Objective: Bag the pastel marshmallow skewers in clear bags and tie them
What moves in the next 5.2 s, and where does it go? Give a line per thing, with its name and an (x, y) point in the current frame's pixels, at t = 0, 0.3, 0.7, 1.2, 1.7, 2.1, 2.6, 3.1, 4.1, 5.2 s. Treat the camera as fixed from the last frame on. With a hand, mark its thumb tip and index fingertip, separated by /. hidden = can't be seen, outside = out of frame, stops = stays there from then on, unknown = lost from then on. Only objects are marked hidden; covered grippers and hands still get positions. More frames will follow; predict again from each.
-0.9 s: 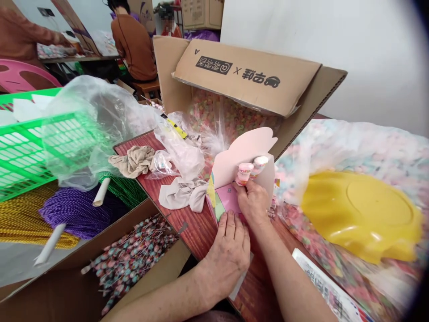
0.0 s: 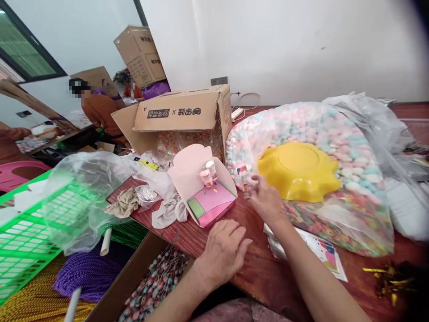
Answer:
clear printed candy bag: (244, 179) (277, 212) (302, 261) (334, 304) (321, 287) (311, 278) (300, 284) (304, 288) (308, 313) (301, 318)
pastel marshmallow skewer: hidden hidden hidden hidden hidden hidden outside (347, 307) outside outside
left hand: (245, 240)/(245, 234) (232, 211)/(233, 208) (259, 226)/(257, 222) (350, 282)/(338, 281) (336, 301)/(318, 295) (299, 279)/(296, 286) (295, 287)/(297, 292) (297, 290)/(294, 292) (298, 305)/(297, 301) (292, 301)/(294, 303)
right hand: (254, 190)/(253, 180) (289, 227)/(293, 213) (314, 272)/(319, 254) (345, 321)/(349, 297) (320, 288)/(319, 269) outside outside outside outside outside

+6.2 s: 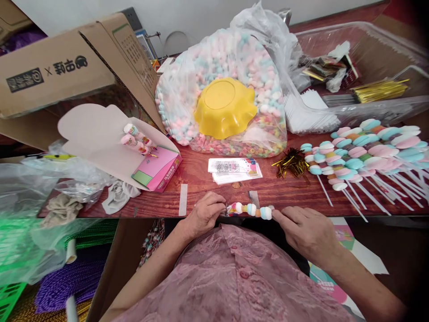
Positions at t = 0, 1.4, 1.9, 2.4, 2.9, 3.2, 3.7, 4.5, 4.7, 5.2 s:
clear printed candy bag: (229, 210) (205, 196) (218, 197) (220, 199) (223, 200) (222, 201) (222, 204) (224, 208) (222, 207) (209, 202)
pastel marshmallow skewer: (252, 210) (232, 198) (232, 194) (235, 193) (237, 195) (233, 198) (233, 202) (236, 203) (234, 208) (233, 204)
left hand: (222, 210)/(229, 211) (218, 198)/(218, 194) (229, 208)/(222, 200) (234, 214)/(226, 202) (230, 212)/(224, 204) (235, 212)/(226, 203) (238, 220)/(226, 207) (244, 234)/(230, 215) (236, 217)/(226, 208) (228, 203)/(225, 201)
right hand: (287, 218)/(272, 215) (255, 204)/(248, 200) (252, 193)/(246, 195) (256, 189)/(249, 188) (263, 192)/(258, 197) (259, 197)/(255, 204) (256, 200)/(252, 205) (257, 203)/(251, 201) (258, 206)/(254, 214) (255, 205)/(253, 214)

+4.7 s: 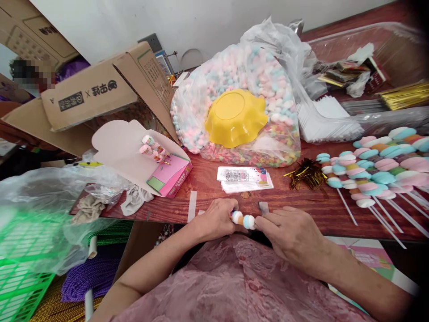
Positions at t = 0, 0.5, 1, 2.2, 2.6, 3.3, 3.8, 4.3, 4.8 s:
clear printed candy bag: (229, 216) (217, 210) (222, 203) (226, 209) (230, 214) (231, 216) (228, 210) (228, 216) (230, 220)
pastel marshmallow skewer: (241, 219) (240, 215) (233, 204) (229, 208) (232, 212) (233, 216) (231, 210) (229, 215) (230, 220)
left hand: (243, 228)/(234, 218) (236, 213)/(233, 211) (224, 214)/(224, 192) (225, 212)/(224, 210) (230, 222)/(227, 216) (236, 235)/(230, 222) (232, 218)/(225, 212) (237, 230)/(227, 219) (243, 242)/(235, 227)
right hand: (266, 219)/(262, 227) (263, 218)/(261, 226) (260, 207)/(257, 212) (260, 209)/(250, 212) (263, 205)/(254, 210) (267, 215)/(255, 218) (268, 214)/(259, 220) (249, 210)/(247, 216) (247, 214)/(243, 222)

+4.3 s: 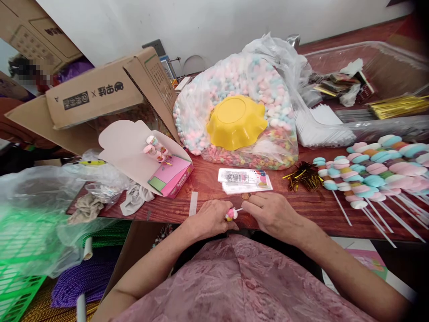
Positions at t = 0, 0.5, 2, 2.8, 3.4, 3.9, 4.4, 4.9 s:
clear printed candy bag: (229, 216) (231, 219) (240, 200) (239, 201) (224, 213) (232, 211) (239, 210) (246, 208)
pastel marshmallow skewer: (231, 215) (231, 219) (240, 200) (239, 201) (224, 213) (233, 211) (240, 208) (248, 206)
left hand: (237, 229)/(228, 219) (244, 241)/(236, 227) (240, 186)/(246, 189) (243, 187)/(240, 202) (242, 195)/(237, 207) (243, 213)/(243, 220) (249, 222)/(251, 229) (256, 204)/(256, 209)
right hand: (250, 209)/(248, 215) (248, 213)/(244, 221) (248, 189)/(244, 190) (249, 188)/(247, 190) (249, 199)/(234, 195) (252, 208)/(252, 215) (257, 223)/(261, 231) (313, 197)/(308, 201)

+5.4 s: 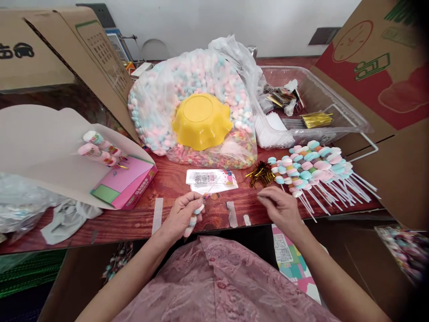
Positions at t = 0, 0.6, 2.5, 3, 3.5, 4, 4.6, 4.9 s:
clear printed candy bag: (194, 216) (193, 219) (177, 212) (195, 201) (200, 205) (198, 203) (193, 236) (191, 259)
pastel marshmallow skewer: (194, 216) (193, 219) (177, 212) (195, 201) (200, 205) (198, 203) (193, 236) (191, 259)
gold twist tie: hidden hidden hidden hidden (206, 197) (200, 199) (209, 216) (210, 241)
left hand: (206, 199)/(203, 205) (203, 200)/(202, 206) (183, 192)/(184, 197) (204, 194)/(207, 200) (202, 199)/(205, 206) (203, 201)/(203, 209) (212, 228)/(208, 226) (211, 265)/(210, 258)
right hand: (261, 194)/(257, 196) (249, 181)/(245, 185) (212, 168)/(207, 169) (205, 192)/(198, 190) (211, 204)/(210, 192) (208, 207)/(206, 206) (222, 226)/(217, 233) (223, 259)/(216, 265)

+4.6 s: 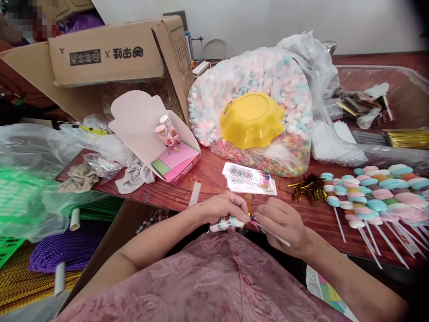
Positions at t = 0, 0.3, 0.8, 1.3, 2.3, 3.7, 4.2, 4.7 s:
pink cardboard display box: (162, 141) (162, 141) (162, 141) (162, 141) (162, 141) (417, 43) (405, 56) (397, 63)
clear printed candy bag: (230, 224) (226, 243) (238, 219) (247, 232) (115, 178) hidden hidden hidden
pastel marshmallow skewer: (230, 224) (226, 243) (238, 219) (247, 232) (115, 178) hidden hidden hidden
gold twist tie: (249, 211) (246, 234) hidden hidden (122, 167) hidden hidden hidden
left hand: (251, 222)/(245, 220) (245, 255)/(243, 249) (242, 227)/(235, 219) (259, 200)/(265, 184) (130, 183)/(125, 176) unknown
right hand: (263, 224)/(254, 229) (260, 255)/(249, 258) (258, 231)/(253, 236) (252, 203)/(256, 212) (224, 194)/(227, 194) outside (419, 65)/outside outside/(427, 121)

